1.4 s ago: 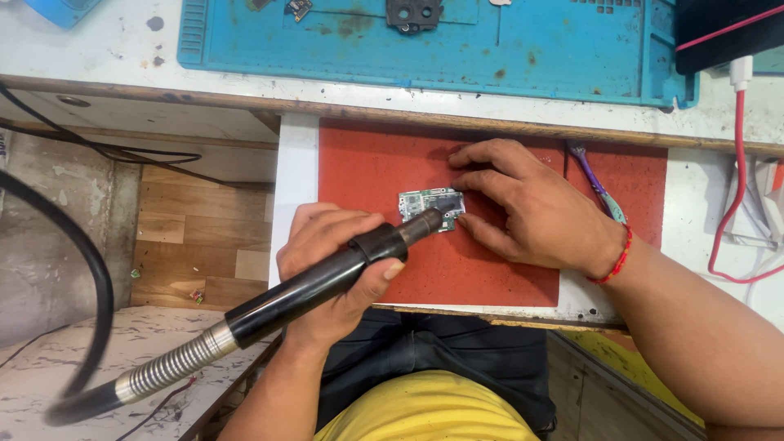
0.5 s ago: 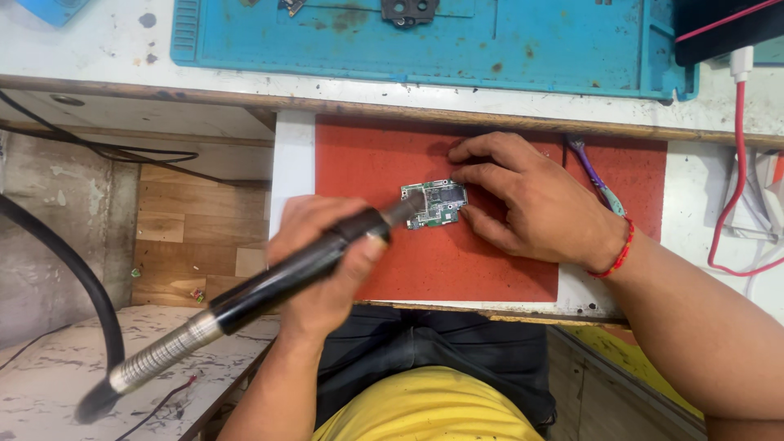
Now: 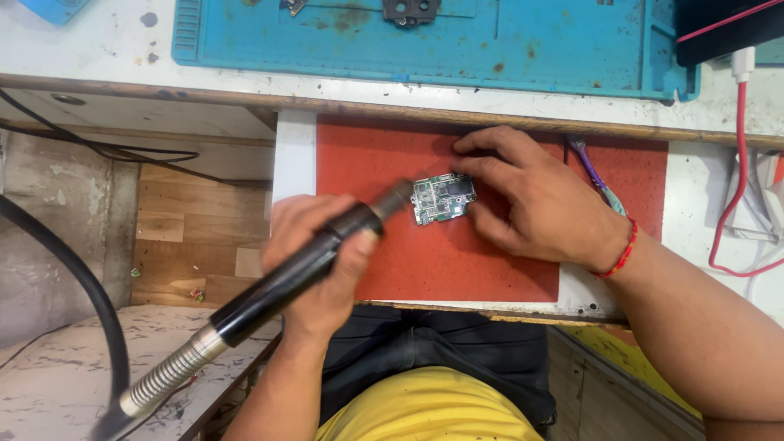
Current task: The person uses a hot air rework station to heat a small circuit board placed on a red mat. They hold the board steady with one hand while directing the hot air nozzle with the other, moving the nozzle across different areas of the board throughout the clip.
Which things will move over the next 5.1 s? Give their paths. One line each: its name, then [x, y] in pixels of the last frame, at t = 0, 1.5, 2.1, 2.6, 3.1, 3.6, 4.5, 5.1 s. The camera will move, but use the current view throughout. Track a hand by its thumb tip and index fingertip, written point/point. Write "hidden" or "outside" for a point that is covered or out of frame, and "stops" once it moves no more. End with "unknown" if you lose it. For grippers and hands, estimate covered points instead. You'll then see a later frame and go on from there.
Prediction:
black hot air gun handpiece: [282, 284] [294, 295] [267, 283] [261, 285] [270, 286] [270, 292] [283, 288] [265, 283]
small green circuit board: [442, 198] [448, 200] [448, 202] [448, 205] [446, 208] [441, 200] [421, 217] [431, 203]
left hand: [380, 243]/[360, 213] [383, 253]/[366, 223] [374, 244]/[359, 216] [363, 238]/[348, 211] [375, 250]/[356, 217] stops
right hand: [474, 216]/[454, 165] [472, 225]/[451, 173] [476, 225]/[451, 174] [474, 226]/[451, 174] [469, 231]/[447, 180] [471, 222]/[449, 170] [460, 224]/[444, 185] [470, 212]/[454, 173]

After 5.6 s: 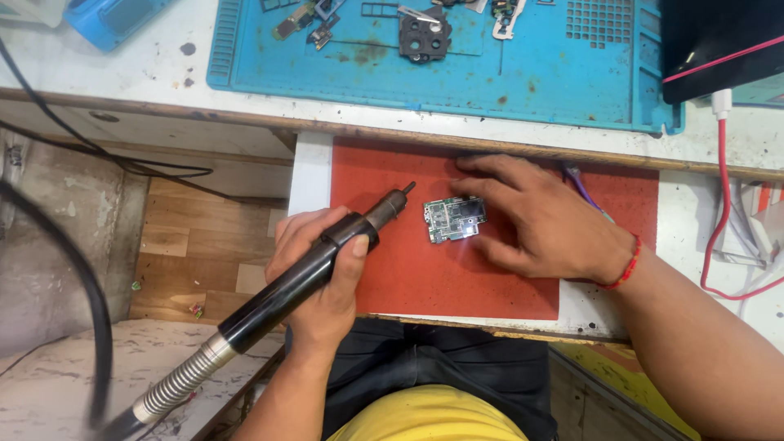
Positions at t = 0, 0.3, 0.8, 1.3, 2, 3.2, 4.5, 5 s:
black hot air gun handpiece: [282, 294] [288, 292] [291, 292] [291, 292] [298, 299] [317, 311] [296, 290] [298, 295]
left hand: [380, 249]/[362, 224] [387, 264]/[376, 235] [394, 264]/[374, 231] [393, 259]/[372, 230] [401, 276]/[377, 237] [403, 272]/[381, 237] [396, 266]/[376, 234] [399, 266]/[376, 231]

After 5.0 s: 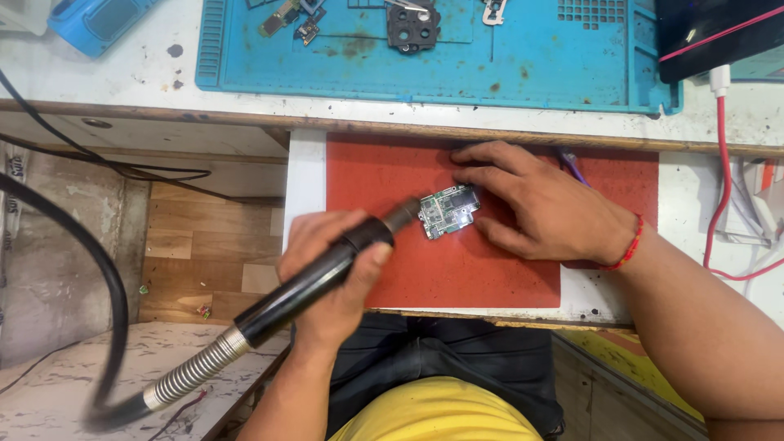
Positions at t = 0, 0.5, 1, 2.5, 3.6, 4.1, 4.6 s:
small green circuit board: [448, 211] [436, 220] [438, 220] [446, 211] stops
right hand: [481, 226]/[455, 175] [468, 228]/[453, 185] [474, 224]/[460, 188] [462, 236]/[448, 185] [473, 232]/[453, 181] stops

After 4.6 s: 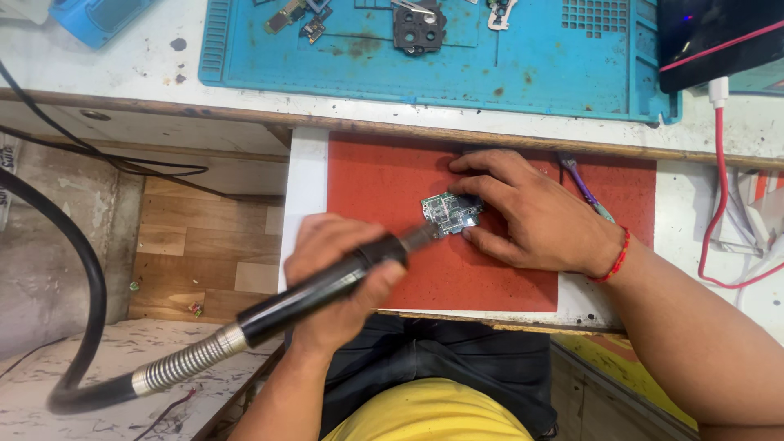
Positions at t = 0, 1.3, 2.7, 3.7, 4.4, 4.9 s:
black hot air gun handpiece: [305, 298] [303, 302] [297, 289] [347, 316] outside outside
small green circuit board: [451, 212] [451, 213] [451, 218] [436, 219] stops
left hand: [399, 266]/[378, 233] [393, 267]/[375, 235] [395, 267]/[377, 229] [391, 311]/[356, 235] outside outside/[21, 3]
right hand: [472, 237]/[453, 188] [472, 238]/[453, 188] [484, 233]/[462, 188] [425, 283]/[395, 227] [491, 202]/[555, 113] [497, 209]/[549, 126]

